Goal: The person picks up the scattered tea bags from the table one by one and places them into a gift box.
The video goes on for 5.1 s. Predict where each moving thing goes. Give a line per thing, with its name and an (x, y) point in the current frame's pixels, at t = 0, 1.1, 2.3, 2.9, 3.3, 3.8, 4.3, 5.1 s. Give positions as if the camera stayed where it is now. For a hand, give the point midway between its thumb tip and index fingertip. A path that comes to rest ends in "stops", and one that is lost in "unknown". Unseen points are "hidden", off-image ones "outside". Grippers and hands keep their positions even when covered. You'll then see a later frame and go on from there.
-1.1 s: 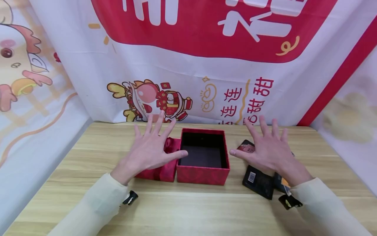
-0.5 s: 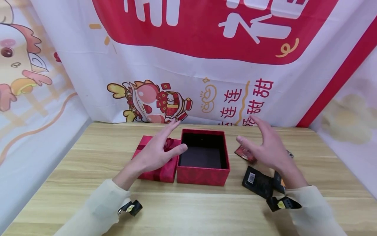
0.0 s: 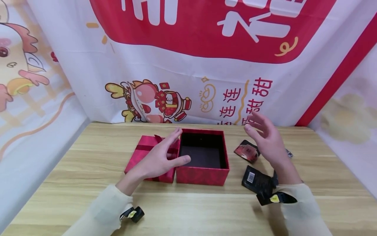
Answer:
red-label tea bag: (247, 151) (247, 151) (247, 151) (246, 152) (244, 149) (241, 139) (231, 135) (205, 145)
right hand: (245, 118) (248, 130) (242, 148) (241, 150) (240, 146) (237, 138) (228, 135) (203, 145)

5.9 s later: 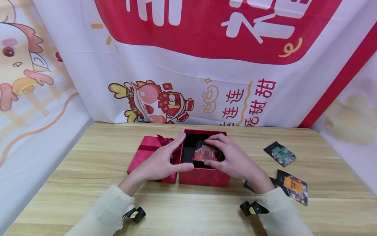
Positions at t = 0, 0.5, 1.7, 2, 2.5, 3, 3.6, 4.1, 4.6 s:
red-label tea bag: (207, 153) (206, 154) (205, 161) stops
black tea bag with barcode: (250, 186) (250, 186) (250, 186) (250, 186) (250, 186) (250, 186) (265, 184) stops
right hand: (202, 152) (201, 153) (221, 140) (233, 143) (257, 166) (258, 178) (255, 183) (254, 183) (254, 185)

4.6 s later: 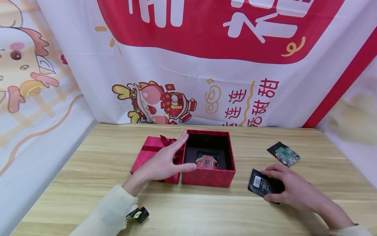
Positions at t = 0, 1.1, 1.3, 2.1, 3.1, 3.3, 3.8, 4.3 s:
black tea bag with barcode: (265, 185) (264, 186) (262, 188) (263, 188) (258, 182) stops

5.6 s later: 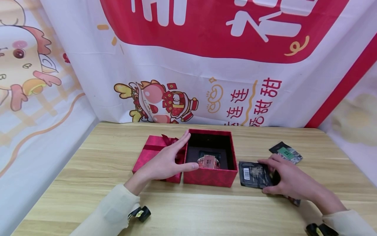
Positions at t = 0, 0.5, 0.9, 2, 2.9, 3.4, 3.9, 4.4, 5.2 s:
black tea bag with barcode: (256, 175) (257, 166) (256, 162) (240, 145) (209, 152) (209, 161) stops
orange-label tea bag: (294, 200) (294, 200) (294, 200) (294, 200) (294, 200) (294, 200) (294, 200) (294, 200) (281, 188)
right hand: (254, 175) (257, 167) (256, 164) (241, 147) (212, 152) (215, 150) (253, 156) (275, 172) (276, 189)

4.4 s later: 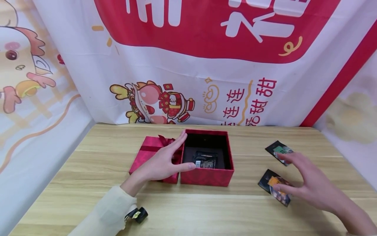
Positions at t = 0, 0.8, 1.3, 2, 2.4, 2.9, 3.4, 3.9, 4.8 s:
orange-label tea bag: (276, 187) (276, 186) (275, 185) (272, 184) (272, 184) (271, 180) (262, 167) (248, 150) (215, 144)
right hand: (270, 170) (272, 188) (272, 188) (270, 188) (270, 186) (268, 182) (260, 169) (247, 153) (215, 145)

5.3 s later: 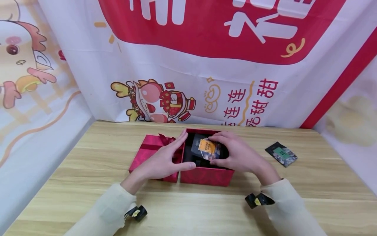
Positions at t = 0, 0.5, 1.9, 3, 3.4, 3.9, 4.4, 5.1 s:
orange-label tea bag: (206, 147) (205, 149) (203, 159) stops
green-label tea bag: (282, 154) (282, 154) (282, 154) (283, 154) (282, 153) (281, 153) (275, 146) (257, 137)
right hand: (206, 150) (206, 151) (264, 135) (275, 151) (276, 152) (276, 152) (268, 145) (249, 137)

